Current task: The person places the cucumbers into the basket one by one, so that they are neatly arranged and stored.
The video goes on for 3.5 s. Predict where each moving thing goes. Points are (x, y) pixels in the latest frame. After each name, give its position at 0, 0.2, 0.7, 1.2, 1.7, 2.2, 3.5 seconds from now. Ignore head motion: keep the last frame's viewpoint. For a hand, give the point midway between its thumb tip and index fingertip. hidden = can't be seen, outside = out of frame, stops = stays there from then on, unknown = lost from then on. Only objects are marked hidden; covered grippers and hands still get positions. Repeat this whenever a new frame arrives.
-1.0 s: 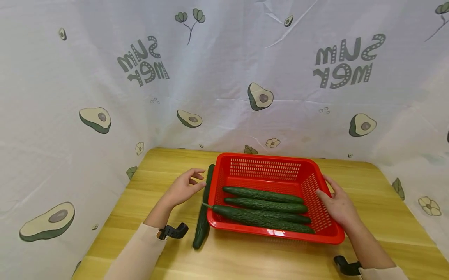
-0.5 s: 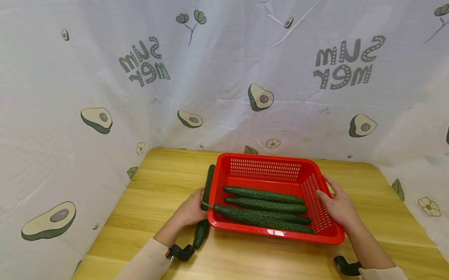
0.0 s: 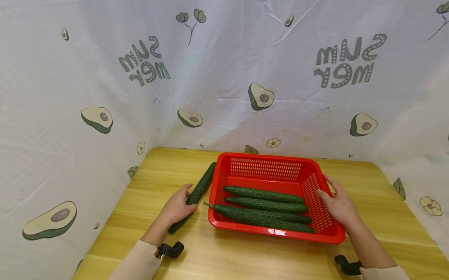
dark green cucumber: (194, 197) (194, 198) (189, 194) (184, 187) (187, 175) (204, 170) (262, 179)
left hand: (202, 197) (201, 201) (195, 195) (190, 189) (189, 184) (202, 179) (254, 179)

